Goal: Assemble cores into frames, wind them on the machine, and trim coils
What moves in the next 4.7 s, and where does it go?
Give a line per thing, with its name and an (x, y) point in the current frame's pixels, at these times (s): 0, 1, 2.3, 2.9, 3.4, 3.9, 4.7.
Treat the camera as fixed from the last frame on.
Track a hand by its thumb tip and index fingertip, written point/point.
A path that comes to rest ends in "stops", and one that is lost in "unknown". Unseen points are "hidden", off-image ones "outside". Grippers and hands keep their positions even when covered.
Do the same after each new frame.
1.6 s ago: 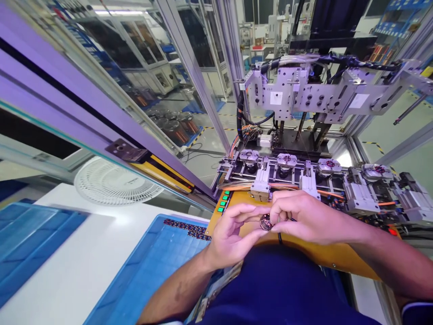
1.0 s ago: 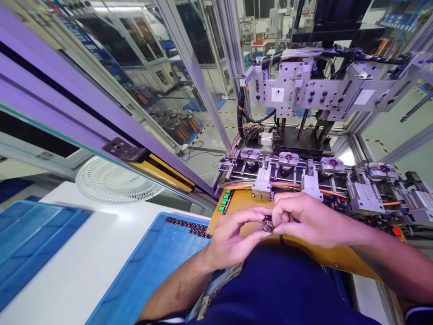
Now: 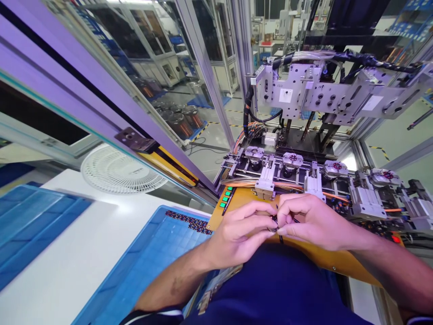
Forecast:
copper-wound ring stator coil: (274, 224) (275, 222) (278, 227) (273, 213) (277, 222) (277, 225) (277, 222)
left hand: (270, 231)/(279, 229) (270, 231)/(276, 232) (276, 235)/(276, 232) (272, 225)/(273, 222) (274, 232)/(275, 229) (276, 235)/(279, 236) (271, 231)/(277, 232)
right hand: (278, 229)/(282, 234) (280, 227)/(287, 226) (281, 237)/(284, 237) (285, 222)/(284, 229) (290, 227)/(287, 229) (283, 226)/(287, 235) (287, 226)/(282, 233)

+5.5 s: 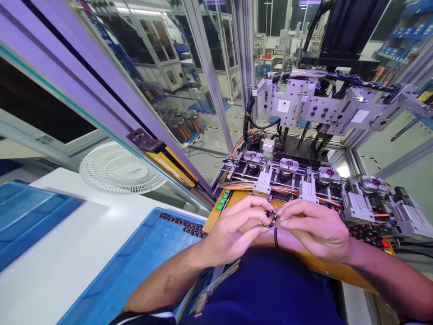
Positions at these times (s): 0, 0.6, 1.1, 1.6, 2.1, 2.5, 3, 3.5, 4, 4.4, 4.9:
left hand: (266, 226)/(271, 227) (265, 228)/(274, 231) (264, 226)/(273, 227) (266, 227)/(271, 228) (266, 230)/(276, 233) (271, 234)/(266, 224) (267, 235)/(262, 218) (266, 232)/(261, 215) (265, 230)/(259, 215) (264, 230)/(259, 216) (265, 225)/(269, 221)
right hand: (288, 226)/(278, 231) (277, 224)/(277, 232) (282, 223)/(280, 232) (280, 223)/(279, 227) (279, 229)/(279, 233) (283, 227)/(280, 235) (277, 236)/(279, 232) (272, 228)/(271, 227) (270, 225)/(276, 230) (271, 224)/(276, 231) (277, 223)/(270, 227)

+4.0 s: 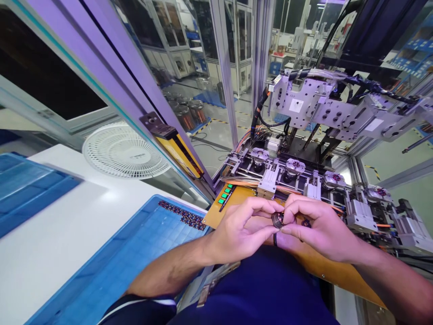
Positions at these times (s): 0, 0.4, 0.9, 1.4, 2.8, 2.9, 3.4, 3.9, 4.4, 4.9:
copper-wound ring stator coil: (278, 219) (279, 219) (280, 216) (279, 218) (276, 223) (277, 223) (277, 225) (274, 225) (279, 227) (279, 231)
left hand: (275, 230)/(273, 214) (274, 229)/(272, 215) (276, 225)/(282, 222) (275, 227)/(281, 227) (276, 233)/(275, 224) (276, 233)/(274, 225) (273, 235)/(272, 226) (269, 233)/(271, 228) (273, 233)/(281, 233) (273, 238)/(281, 236)
right hand: (281, 225)/(288, 231) (283, 225)/(288, 232) (290, 224)/(282, 227) (285, 233)/(283, 229) (282, 228)/(284, 226) (283, 229)/(285, 227) (281, 233)/(286, 229) (283, 228)/(283, 231) (285, 229)/(287, 236) (288, 232)/(293, 239)

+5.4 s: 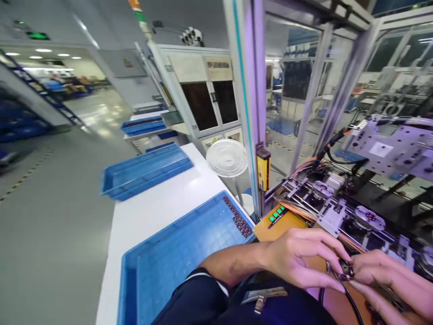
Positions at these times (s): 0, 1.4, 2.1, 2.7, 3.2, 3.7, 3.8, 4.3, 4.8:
copper-wound ring stator coil: (346, 270) (316, 245) (318, 241) (322, 250) (323, 246) (324, 244) (324, 244) (332, 247) (329, 248)
left hand: (345, 289)/(340, 278) (318, 260)/(319, 255) (318, 258)/(317, 241) (322, 264)/(328, 245) (325, 259)/(311, 242) (321, 241)/(313, 245) (320, 239)/(314, 245) (303, 222)/(301, 230) (320, 244)/(316, 251)
right hand: (358, 285)/(355, 284) (338, 267)/(324, 259) (334, 265)/(334, 253) (330, 261)/(316, 252) (326, 253)/(318, 246) (326, 250)/(319, 245) (325, 249)/(319, 244) (337, 252)/(325, 248) (333, 252)/(324, 248)

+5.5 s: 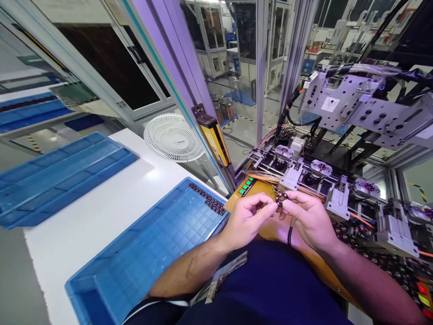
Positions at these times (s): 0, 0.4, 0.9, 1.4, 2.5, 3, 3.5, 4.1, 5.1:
copper-wound ring stator coil: (281, 200) (282, 199) (276, 206) (274, 208) (271, 212) hidden hidden hidden hidden
left hand: (279, 205)/(275, 215) (277, 214)/(270, 182) (277, 216)/(272, 186) (278, 218)/(269, 183) (270, 220)/(263, 190) unknown
right hand: (283, 203)/(279, 201) (285, 201)/(278, 200) (293, 205)/(286, 193) (283, 191)/(286, 196) (294, 188)/(295, 190) (295, 230)/(295, 238) (341, 262)/(338, 272) (396, 196)/(388, 194) (367, 201)/(358, 201)

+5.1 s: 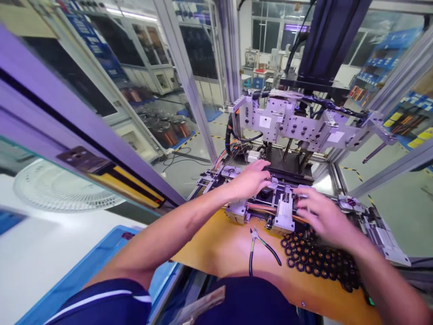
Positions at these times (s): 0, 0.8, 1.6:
left hand: (268, 185)/(267, 186) (218, 245)/(219, 236) (211, 251)/(209, 234)
right hand: (300, 212)/(295, 212) (319, 223)/(313, 217) (353, 208)/(350, 206)

